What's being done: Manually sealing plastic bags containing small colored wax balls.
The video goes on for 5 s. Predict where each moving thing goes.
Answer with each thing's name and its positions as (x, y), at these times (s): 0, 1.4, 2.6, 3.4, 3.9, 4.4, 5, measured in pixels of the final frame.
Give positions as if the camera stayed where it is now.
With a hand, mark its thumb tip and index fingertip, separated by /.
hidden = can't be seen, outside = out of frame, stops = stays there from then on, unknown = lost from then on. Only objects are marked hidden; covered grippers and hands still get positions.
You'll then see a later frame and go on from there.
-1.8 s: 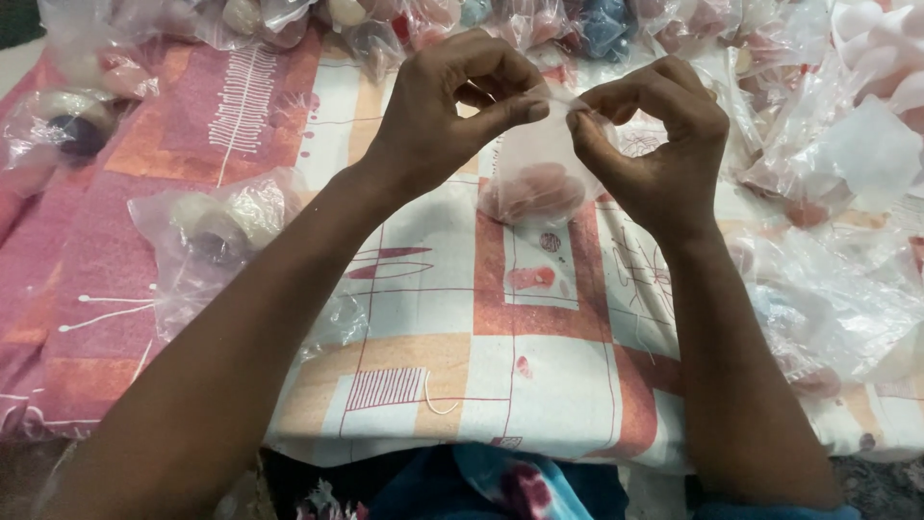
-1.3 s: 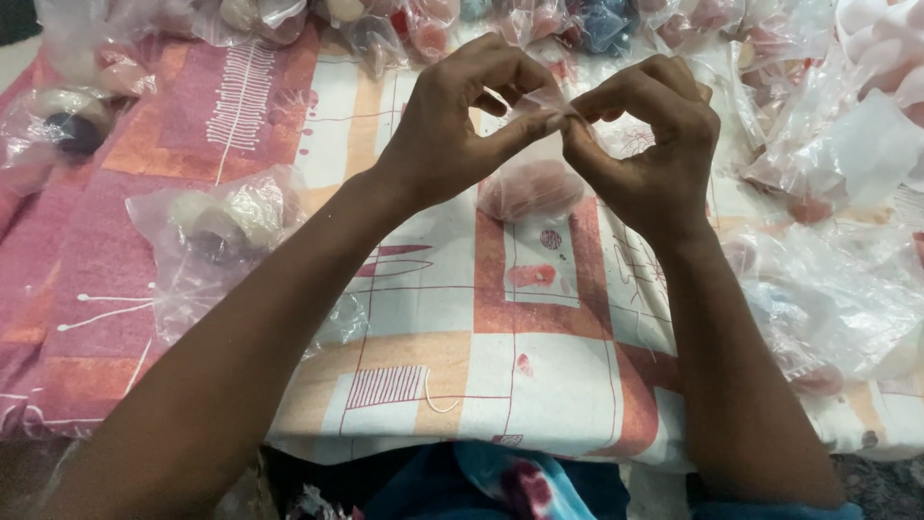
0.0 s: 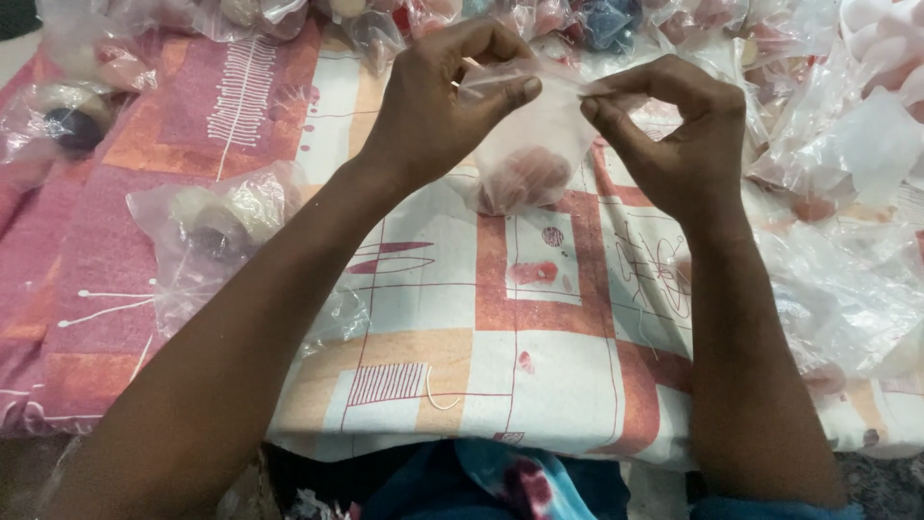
clear bag of dusky pink wax balls: (527, 144) outside (279, 147) stops
clear bag of small pink wax balls: hidden hidden (534, 2) (560, 108) (555, 135) (563, 126) (556, 144)
left hand: (530, 81)/(513, 75) outside (505, 167)/(506, 138) (544, 110)/(547, 94) (540, 89)/(551, 91) (537, 99)/(539, 74) (549, 123)/(547, 98)
right hand: (594, 109)/(601, 98) (583, 129)/(584, 98) (524, 30)/outside (611, 97)/(573, 92) (618, 98)/(620, 93) (623, 88)/(622, 91) (585, 120)/(588, 90)

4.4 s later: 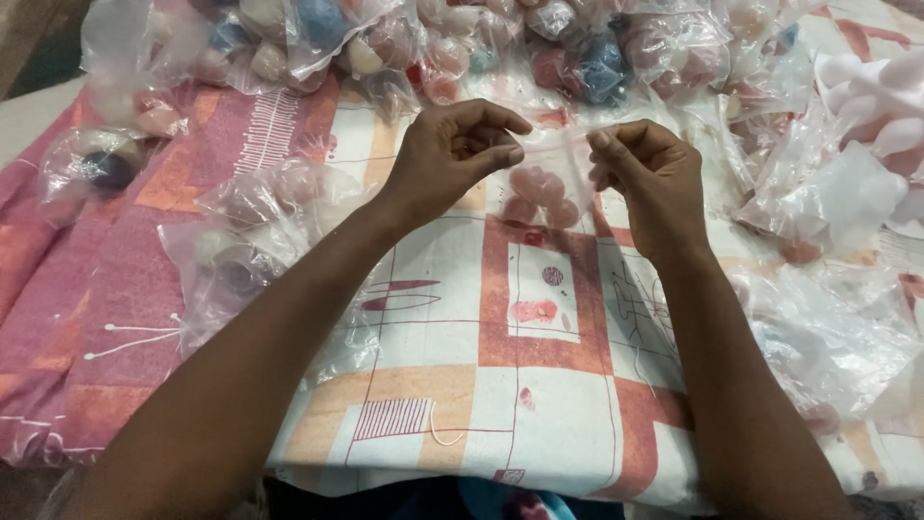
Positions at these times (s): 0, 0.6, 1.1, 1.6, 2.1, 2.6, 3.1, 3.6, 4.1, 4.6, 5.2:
clear bag of dusky pink wax balls: (286, 192) (286, 192) (286, 192) (286, 192) (286, 192) (290, 221) (473, 237) (533, 204) (538, 198) stops
clear bag of small pink wax balls: (546, 176) (539, 193) (535, 193) (529, 208) (499, 202) (548, 172) (559, 236) (522, 230) (491, 225) stops
left hand: (519, 153)/(521, 130) (531, 174)/(529, 151) (520, 158)/(529, 138) (523, 142)/(520, 140) (525, 142)/(517, 137) (317, 312)/(336, 250) (470, 176)/(472, 151) (520, 163)/(522, 145) (502, 139)/(512, 141) (494, 125)/(504, 116) (517, 149)/(498, 135)
right hand: (600, 142)/(600, 145) (565, 172)/(568, 144) (571, 165)/(564, 141) (573, 154)/(566, 150) (540, 186)/(527, 166) (586, 160)/(583, 147) (572, 178)/(564, 149) (592, 165)/(579, 148) (581, 175)/(576, 146) (600, 148)/(590, 131) (597, 154)/(592, 131)

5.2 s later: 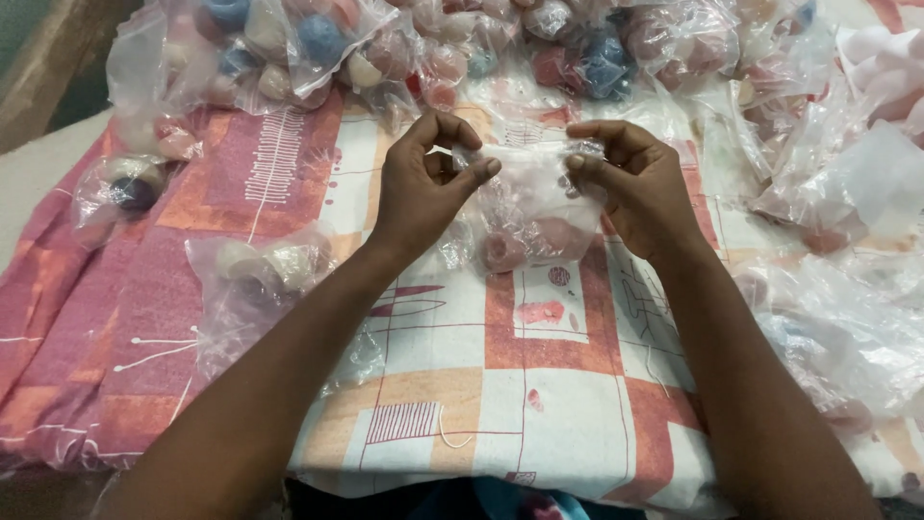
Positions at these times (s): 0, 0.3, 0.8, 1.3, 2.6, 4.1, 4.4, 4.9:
clear bag of dusky pink wax balls: (534, 205) (538, 204) (541, 213) (540, 205) (583, 212) (609, 244) (610, 243) (603, 253)
clear bag of small pink wax balls: (465, 241) (465, 241) (465, 241) (465, 241) (520, 209) (533, 226) stops
left hand: (493, 161)/(473, 148) (503, 170)/(494, 144) (507, 178)/(501, 151) (500, 176)/(500, 152) (462, 263)/(513, 216) (501, 189)/(497, 170) (487, 176)/(490, 181) (524, 201)/(520, 179)
right hand: (581, 159)/(576, 135) (587, 155)/(585, 126) (572, 166)/(567, 132) (597, 150)/(588, 142) (611, 243)/(625, 225) (587, 176)/(573, 166) (594, 181)/(574, 184) (565, 193)/(558, 170)

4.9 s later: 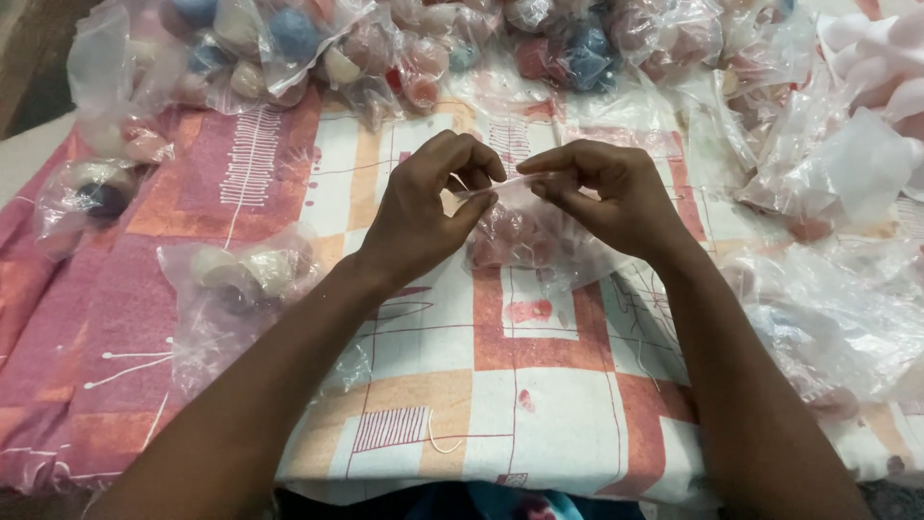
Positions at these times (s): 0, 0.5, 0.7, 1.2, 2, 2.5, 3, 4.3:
clear bag of dusky pink wax balls: (580, 248) (580, 256) (582, 252) (549, 216) (216, 414) outside outside hidden
clear bag of small pink wax balls: (513, 225) (511, 234) (506, 228) (493, 213) (223, 422) outside outside hidden
clear bag of cream and pink wax balls: (234, 283) (234, 283) (234, 283) (234, 283) (234, 283) (234, 283) (234, 283) (403, 230)
left hand: (499, 198)/(494, 176) (502, 207)/(504, 189) (483, 194)/(482, 185) (454, 193)/(445, 185) (137, 358)/(46, 262) outside outside (398, 188)/(389, 184)
right hand: (540, 190)/(533, 166) (541, 209)/(539, 186) (582, 241)/(577, 201) (597, 230)/(591, 213) (137, 398)/(144, 397) outside outside (452, 288)/(449, 186)

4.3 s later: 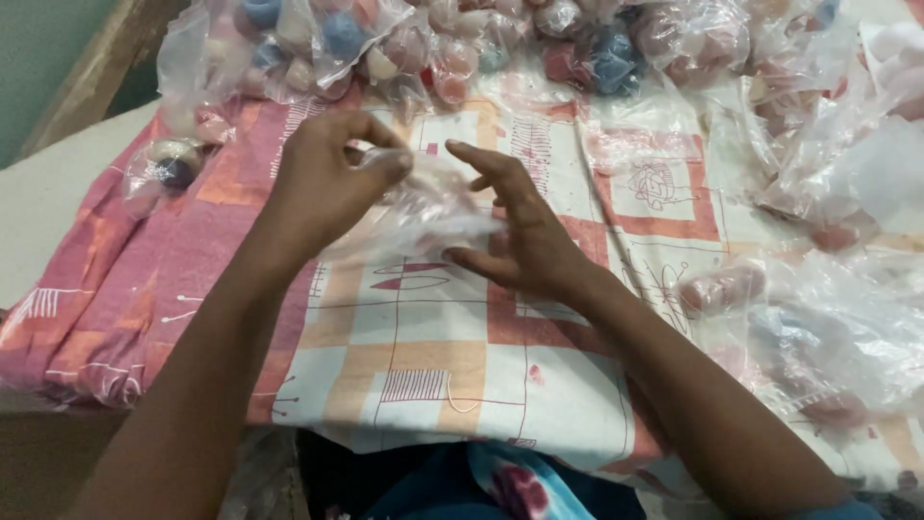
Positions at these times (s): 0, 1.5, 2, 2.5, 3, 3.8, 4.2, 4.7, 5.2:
clear bag of cream and pink wax balls: (419, 209) (502, 184) (488, 169) (529, 185) (506, 176) (497, 173) stops
left hand: (407, 161)/(400, 159) (440, 128)/(468, 146) (420, 106)/(432, 102) (471, 165)/(475, 145) (445, 139)/(439, 102) (447, 136)/(432, 104) (438, 135)/(436, 124) (432, 128)/(420, 147) (454, 162)/(458, 136)
right hand: (451, 256)/(450, 158) (556, 119)/(547, 136) (550, 118)/(540, 121) (584, 104)/(580, 113) (542, 133)/(542, 122) (551, 132)/(547, 119) (542, 136)/(544, 126) (550, 136)/(542, 130) (519, 151)/(519, 128)

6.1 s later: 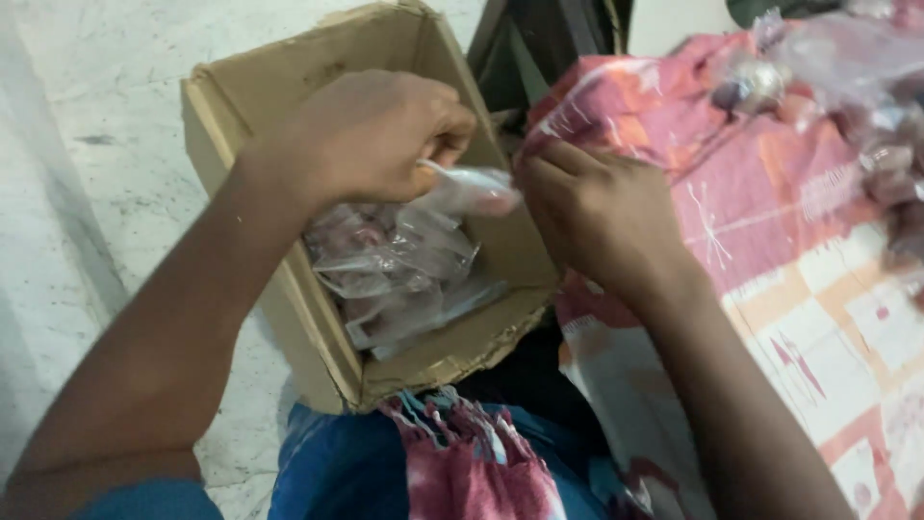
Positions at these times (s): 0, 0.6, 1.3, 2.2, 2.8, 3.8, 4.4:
clear bag of cream and pink wax balls: (465, 188) (438, 204) hidden hidden hidden hidden hidden
left hand: (426, 168)/(438, 150) (428, 201)/(429, 189) outside outside outside outside outside
right hand: (536, 190)/(530, 178) (490, 203)/(482, 200) outside outside outside outside outside

